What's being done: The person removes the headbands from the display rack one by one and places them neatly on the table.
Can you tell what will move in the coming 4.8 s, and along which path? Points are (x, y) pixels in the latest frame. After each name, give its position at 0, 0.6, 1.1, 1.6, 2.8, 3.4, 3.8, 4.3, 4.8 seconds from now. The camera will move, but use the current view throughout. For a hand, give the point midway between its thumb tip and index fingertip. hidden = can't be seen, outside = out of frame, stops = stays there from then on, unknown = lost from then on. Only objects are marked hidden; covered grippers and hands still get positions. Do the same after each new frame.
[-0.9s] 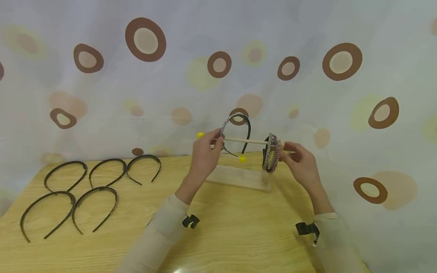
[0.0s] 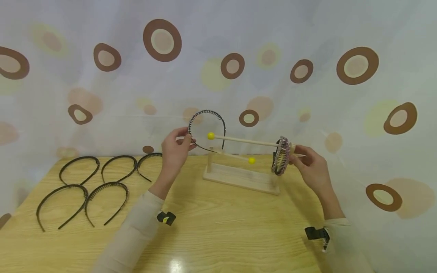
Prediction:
black toothed headband with silver trim: (207, 130) (171, 134) (149, 180) (147, 195) stops
black toothed headband with rhinestones: (279, 155) (279, 155) (279, 155) (279, 155) (279, 155) (279, 155) (280, 155) (280, 154) (272, 147)
left hand: (196, 132) (160, 135) (144, 165) (144, 178) (189, 164) (264, 161) (278, 159) (276, 160) (265, 150)

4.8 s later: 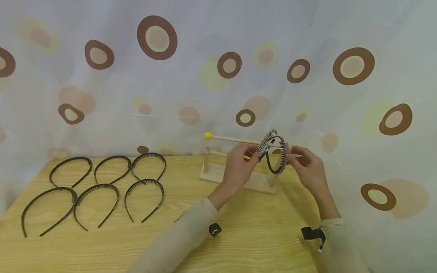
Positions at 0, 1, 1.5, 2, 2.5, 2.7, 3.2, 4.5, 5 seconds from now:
black toothed headband with rhinestones: (269, 147) (232, 129) (204, 126) (180, 131) (176, 158) (180, 163) (187, 168) stops
black toothed headband with pink beads: (277, 155) (277, 155) (277, 155) (277, 155) (277, 155) (277, 155) (277, 155) (248, 214) (245, 220)
left hand: (262, 150) (219, 125) (193, 119) (171, 121) (178, 141) (184, 145) (189, 148) (263, 199) (257, 201)
right hand: (290, 151) (290, 152) (290, 151) (290, 151) (301, 144) (304, 145) (303, 147) stops

